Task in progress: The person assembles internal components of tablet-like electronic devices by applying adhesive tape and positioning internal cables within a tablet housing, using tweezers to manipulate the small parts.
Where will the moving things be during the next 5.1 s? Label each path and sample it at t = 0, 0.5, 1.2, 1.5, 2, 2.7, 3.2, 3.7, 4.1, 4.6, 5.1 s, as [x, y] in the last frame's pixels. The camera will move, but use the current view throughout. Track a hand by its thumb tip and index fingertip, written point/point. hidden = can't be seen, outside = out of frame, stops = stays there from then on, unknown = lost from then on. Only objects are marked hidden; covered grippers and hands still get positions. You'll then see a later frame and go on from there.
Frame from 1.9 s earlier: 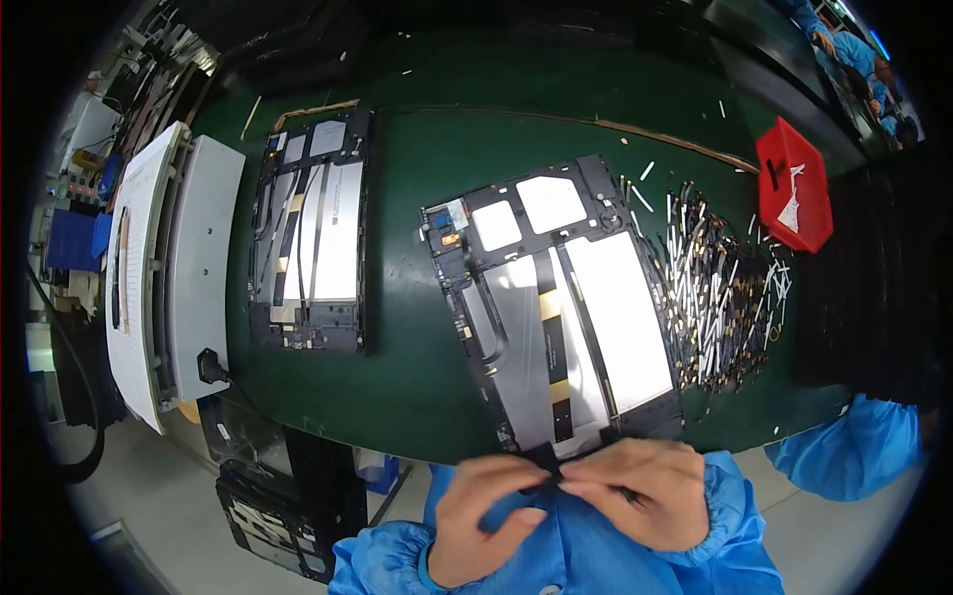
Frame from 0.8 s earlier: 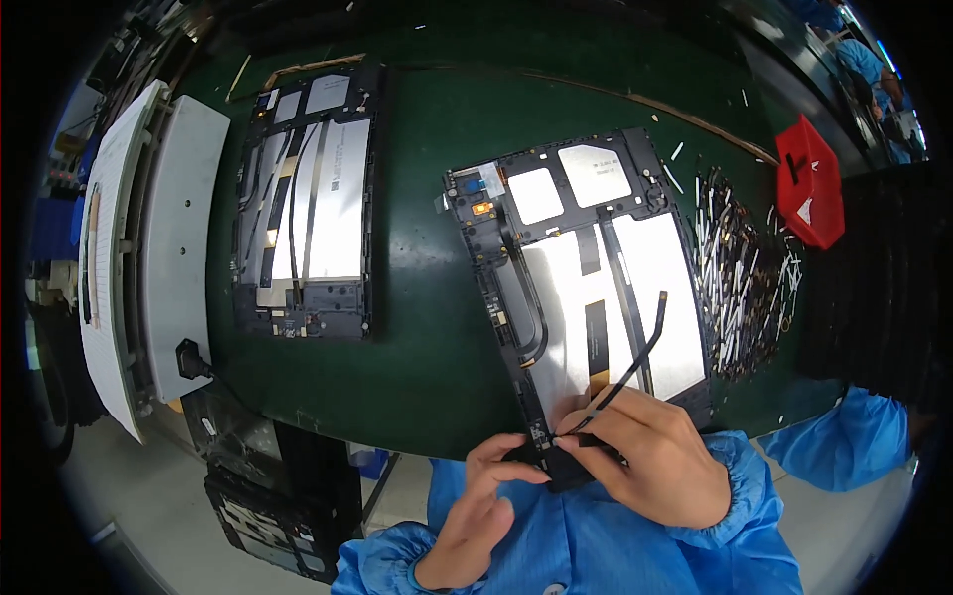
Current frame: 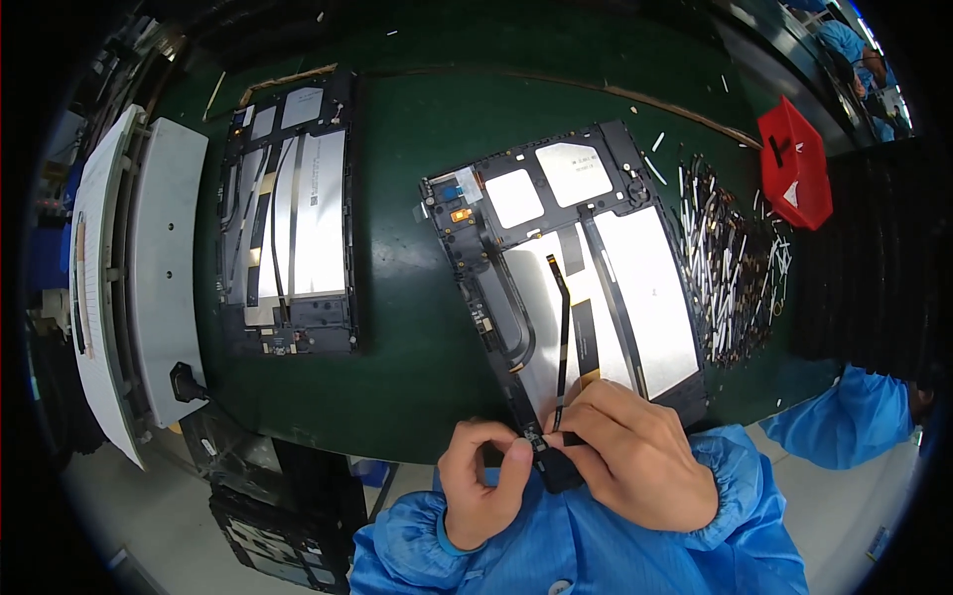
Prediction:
thin black flex cable: [564, 342] hidden hidden hidden hidden [550, 403] [552, 398] [555, 370] [553, 372] [558, 330] [545, 344]
left hand: [525, 443]/[509, 435] [528, 442]/[511, 428] [509, 462]/[509, 445] [531, 476]/[533, 456] [504, 431]/[489, 418] [545, 392]/[538, 373] [548, 392]/[544, 377] [556, 363]/[554, 350] [554, 359]/[553, 329] [557, 453]/[551, 350] [541, 378]/[547, 307]
right hand: [569, 444]/[567, 429] [553, 469]/[545, 449] [561, 476]/[542, 461] [582, 516]/[568, 502] [800, 210]/[802, 199] [594, 448]/[581, 424] [586, 450]/[562, 438] [589, 455]/[565, 433] [588, 455]/[568, 435] [583, 463]/[571, 441] [547, 517]/[555, 433]

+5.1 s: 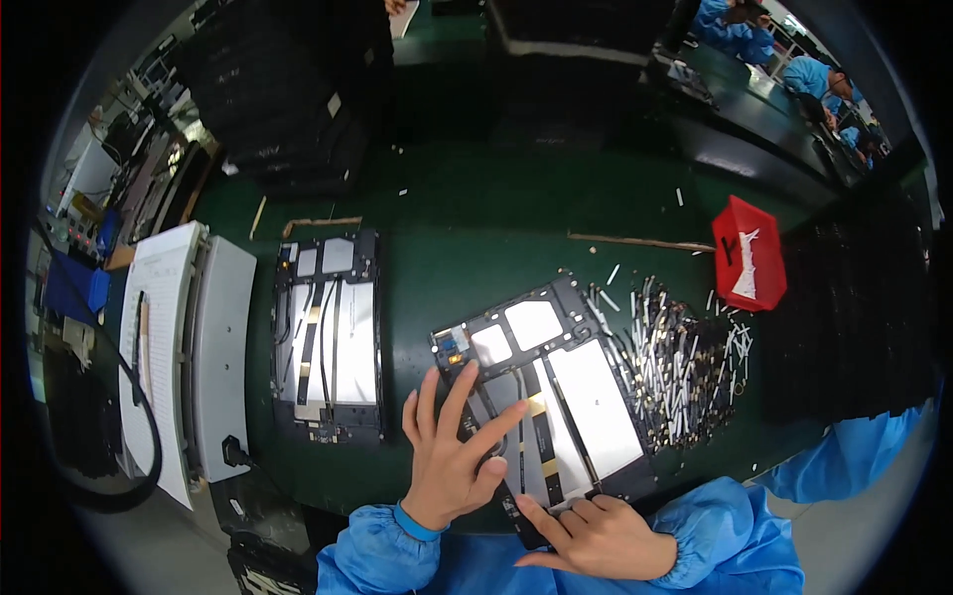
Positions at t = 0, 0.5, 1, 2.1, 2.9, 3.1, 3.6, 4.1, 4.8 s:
black tablet housing with silver panel: [539, 409] [546, 399] [707, 13] outside hidden hidden hidden hidden hidden
thin black flex cable: [521, 434] [515, 433] [667, 28] hidden hidden hidden hidden hidden hidden
thin black flex cable: hidden hidden hidden hidden [714, 381] [689, 436] [620, 537] [567, 428] [532, 421]
left hand: [511, 456]/[521, 409] [504, 497]/[474, 448] [452, 449]/[437, 365] [414, 420]/[431, 362] [619, 518]/[626, 493] [650, 506]/[657, 487] [594, 563]/[609, 569] [517, 544]/[517, 503] [508, 506]/[498, 491]
right hand: [525, 562]/[529, 498] [616, 440]/[628, 390] [800, 48]/[767, 38] [716, 210]/[716, 203] [713, 404]/[709, 409] [687, 442]/[676, 445] [614, 536]/[609, 526] [539, 492]/[547, 485] [541, 496]/[539, 482]

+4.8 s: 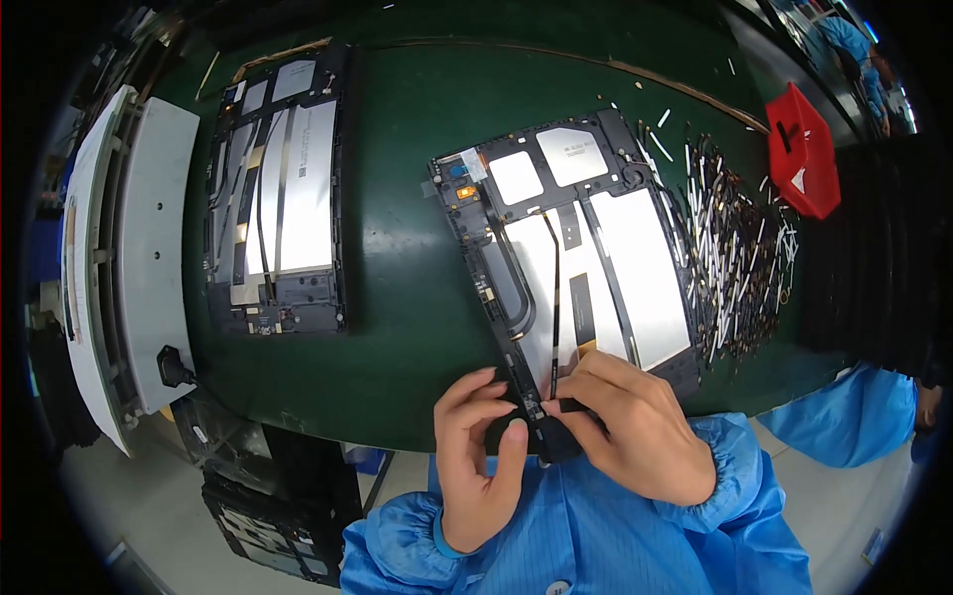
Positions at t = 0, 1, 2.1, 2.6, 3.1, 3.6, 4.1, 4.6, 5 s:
thin black flex cable: [557, 305] hidden [539, 359] [537, 331] [556, 334] [553, 329] [553, 305] [551, 292] [556, 308]
left hand: [520, 427]/[507, 405] [528, 465]/[516, 439] [540, 381]/[548, 362] [544, 379]/[549, 359] [559, 329]/[566, 316] [552, 321]/[557, 312] [557, 320]/[550, 276] [576, 377]/[549, 287] [532, 348]/[504, 264]
right hand: [566, 414]/[565, 395] [548, 448]/[545, 434] [671, 385]/[662, 357] [587, 420]/[572, 397] [588, 426]/[566, 402] [585, 422]/[565, 407] [577, 423]/[570, 409] [563, 448]/[567, 373] [598, 430]/[626, 340]

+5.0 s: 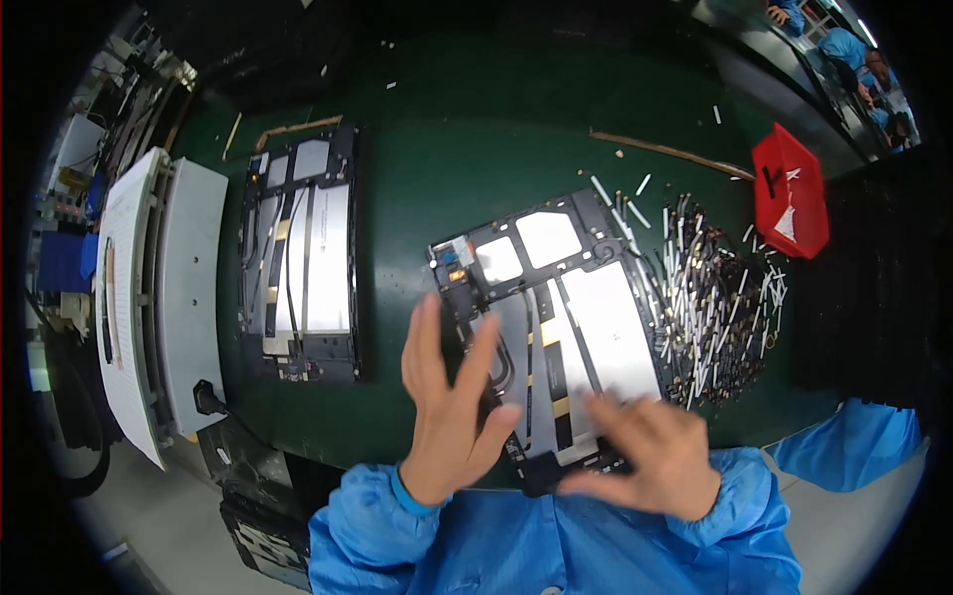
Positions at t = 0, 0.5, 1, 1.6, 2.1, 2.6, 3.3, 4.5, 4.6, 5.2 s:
stack of black tablet housings: hidden hidden hidden hidden hidden hidden hidden [806, 317] [679, 348] [528, 350]
left hand: [507, 403]/[487, 332] [505, 473]/[468, 394] [559, 284]/[543, 210] [553, 270]/[543, 212] [556, 258]/[547, 214] [566, 259]/[568, 213] unknown
right hand: [572, 471]/[597, 394] [684, 407]/[693, 328] unknown

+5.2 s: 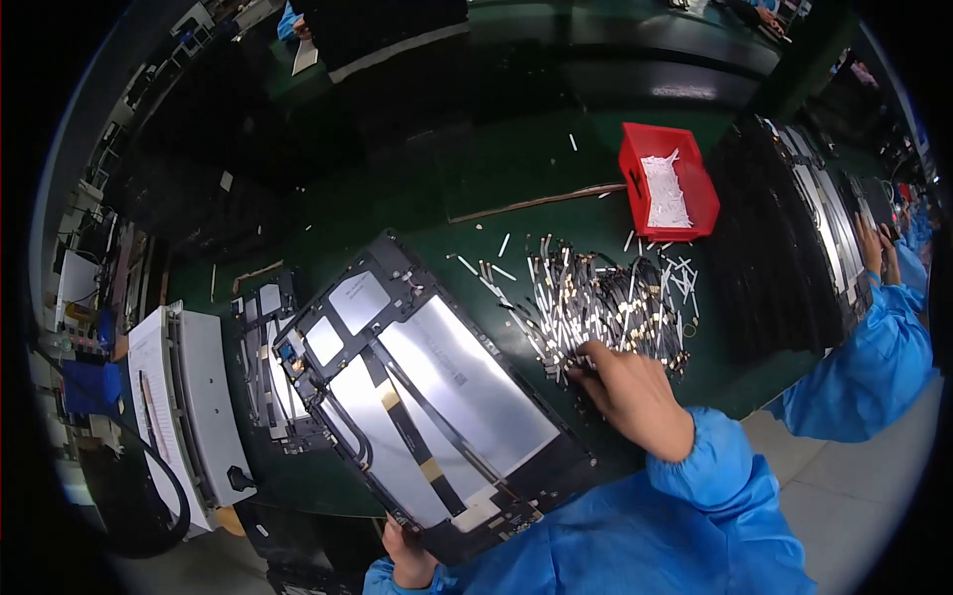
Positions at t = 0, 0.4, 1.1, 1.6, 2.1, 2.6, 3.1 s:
thin black flex cable: hidden [598, 358] [508, 522] [484, 447] [472, 428] [424, 426] [438, 528]
left hand: [376, 524]/[405, 481] [379, 507]/[406, 462] outside/[433, 527] [434, 540]/[424, 520] [438, 527]/[416, 516] [442, 523]/[414, 516] [466, 568]/[448, 547]
right hand: [590, 374]/[592, 364] [593, 362]/[604, 359] [497, 524]/[530, 505] [454, 515]/[458, 500] [454, 528]/[443, 511] [449, 528]/[436, 510] [439, 538]/[435, 514]

